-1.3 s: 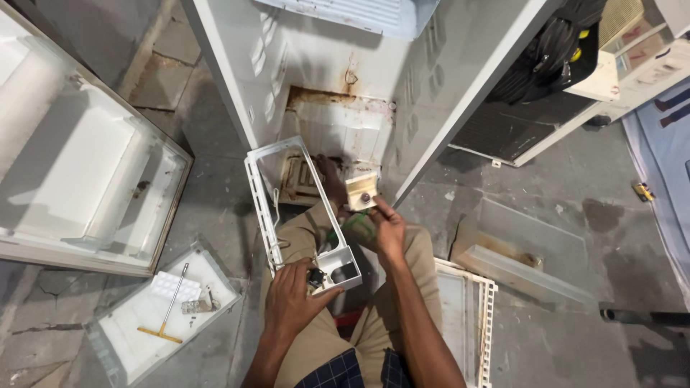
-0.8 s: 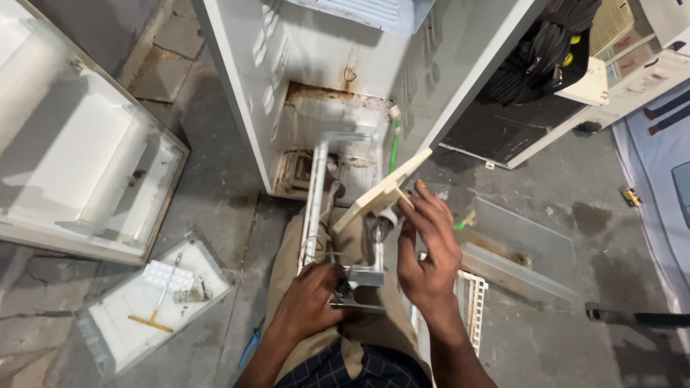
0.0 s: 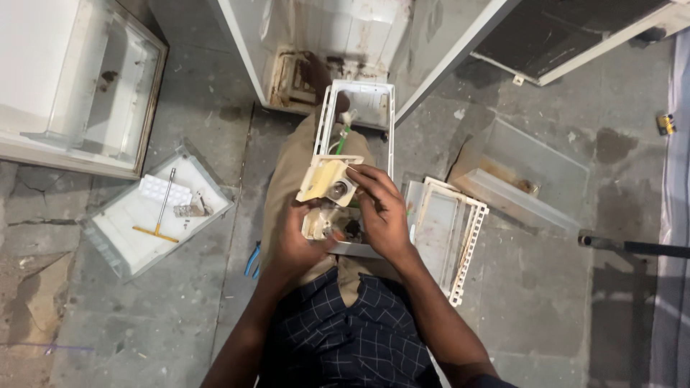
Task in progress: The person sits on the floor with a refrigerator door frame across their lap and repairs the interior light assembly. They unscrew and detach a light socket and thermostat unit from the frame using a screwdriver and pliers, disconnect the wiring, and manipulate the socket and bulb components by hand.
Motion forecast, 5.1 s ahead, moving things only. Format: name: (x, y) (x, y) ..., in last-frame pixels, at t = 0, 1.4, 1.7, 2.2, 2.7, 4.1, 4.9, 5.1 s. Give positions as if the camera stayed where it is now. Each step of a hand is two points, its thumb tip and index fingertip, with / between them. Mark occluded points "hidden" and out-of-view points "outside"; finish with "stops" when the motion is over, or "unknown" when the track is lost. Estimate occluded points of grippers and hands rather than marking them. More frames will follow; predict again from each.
cream light socket plate with green wires: (330, 180) (340, 179) (345, 175) (345, 184) stops
small clear light bulb: (339, 191) (314, 187) (319, 181) (319, 186) (321, 189) (319, 186) stops
left hand: (341, 231)/(321, 197) (319, 186)/(293, 164) (328, 190)/(320, 168) (329, 190)/(324, 177) (329, 189)/(322, 178) (321, 185)/(320, 174) (322, 187)/(319, 178) (323, 184)/(319, 180)
right hand: (362, 195)/(349, 173) (343, 198)/(345, 182) (348, 192)/(348, 174) stops

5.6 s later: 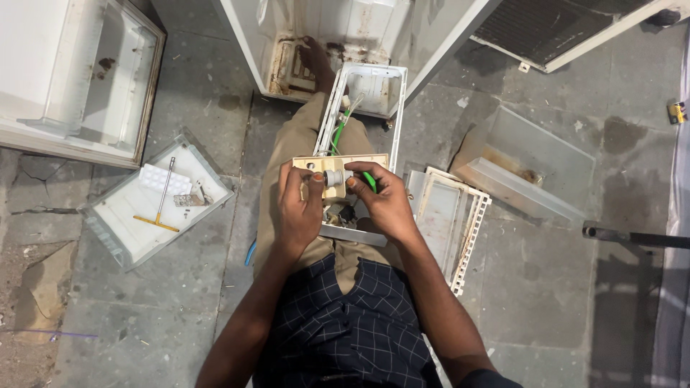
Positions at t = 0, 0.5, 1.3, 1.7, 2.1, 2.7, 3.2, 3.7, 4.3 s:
small clear light bulb: (312, 179) (311, 177) (311, 179) (310, 179) (310, 177) (306, 178) (295, 176) (314, 172) (313, 172)
left hand: (320, 175)/(317, 168) (322, 174)/(317, 169) (319, 181)/(315, 172) (321, 182)/(313, 170) (319, 183)/(309, 166) (317, 174)/(312, 167) (291, 176)/(295, 165) (323, 178)/(321, 163) (323, 178)/(310, 157)

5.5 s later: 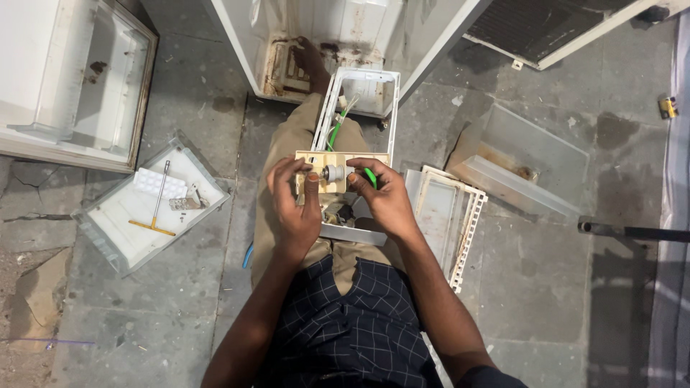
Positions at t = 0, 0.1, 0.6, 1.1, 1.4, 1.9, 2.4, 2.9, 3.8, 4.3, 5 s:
small clear light bulb: (310, 175) (312, 174) (311, 177) (314, 175) (313, 178) (312, 179) (313, 179) (320, 180) (322, 179) (325, 177) (322, 182)
left hand: (317, 179)/(304, 162) (315, 181)/(309, 164) (315, 182)/(292, 161) (318, 186)/(309, 170) (318, 180)/(307, 166) (319, 179)/(313, 172) (322, 188)/(313, 175) (326, 184)/(320, 174) (324, 185)/(322, 174) (327, 183)/(324, 168) (331, 185)/(325, 174)

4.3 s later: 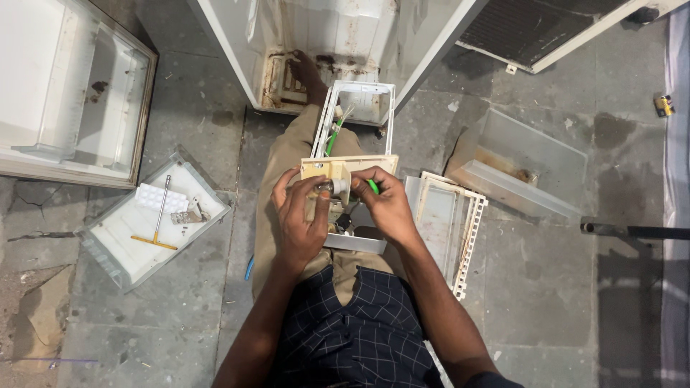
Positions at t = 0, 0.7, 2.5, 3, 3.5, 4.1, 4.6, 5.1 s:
cream light socket plate with green wires: (345, 174) (344, 173) (329, 163) (328, 162) (327, 163) (337, 166) (340, 170) (350, 175)
small clear light bulb: (321, 186) (318, 191) (308, 190) (307, 190) (308, 190) (310, 189) (309, 191) (317, 190)
left hand: (324, 193)/(321, 178) (328, 194)/(321, 184) (315, 190)/(309, 179) (315, 191)/(308, 181) (314, 193)/(308, 183) (316, 188)/(313, 178) (314, 193)/(314, 180) (308, 203)/(286, 184)

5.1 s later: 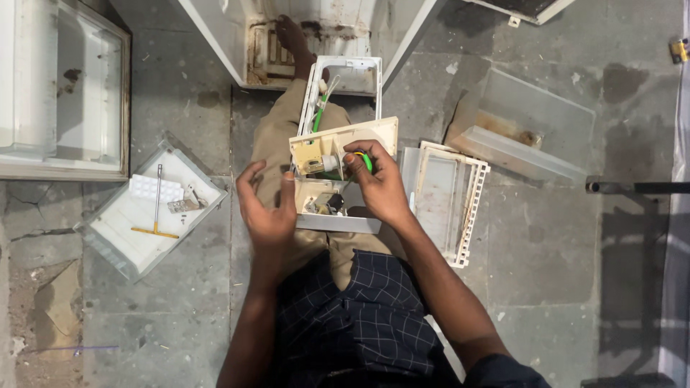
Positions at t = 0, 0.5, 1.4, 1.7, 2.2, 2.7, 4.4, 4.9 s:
white plastic frame with thermostat housing: (339, 145) (311, 136) (293, 112) (280, 93) (272, 82) (249, 99) hidden hidden
cream light socket plate with green wires: (342, 149) (336, 162) (306, 163) (287, 161) (279, 168) (254, 179) hidden hidden
small clear light bulb: (308, 167) (305, 185) hidden hidden hidden hidden hidden hidden
left hand: (299, 181)/(275, 163) (301, 230)/(283, 198) (325, 230)/(284, 174) (288, 225)/(256, 183) (281, 204)/(244, 184) (259, 212)/(221, 200) unknown
right hand: (348, 158)/(347, 151) (348, 176)/(348, 167) (306, 189)/(307, 165) (285, 189)/(284, 158) (286, 194)/(284, 165) (266, 208)/(256, 177) unknown

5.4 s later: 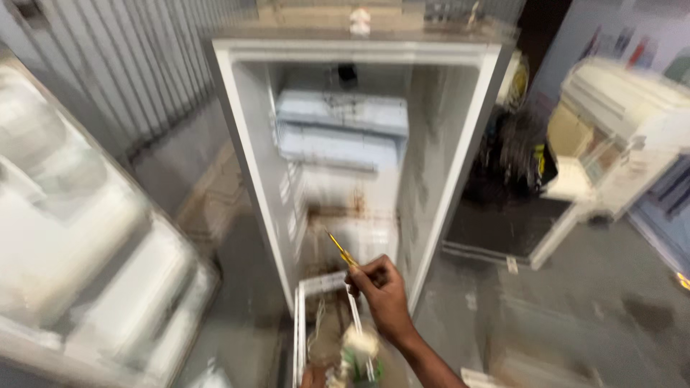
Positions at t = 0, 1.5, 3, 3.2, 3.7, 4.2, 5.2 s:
cream light socket plate with green wires: (361, 347) (352, 363) (356, 362) (355, 361) (357, 362) (358, 364) (343, 364)
yellow screwdriver: (344, 253) outside outside outside outside outside outside
left hand: outside/(326, 351) outside/(325, 378) outside/(332, 386) outside/(331, 387) outside outside/(333, 381) (313, 379)/(322, 373)
right hand: (359, 265)/(364, 266) outside outside outside outside outside outside

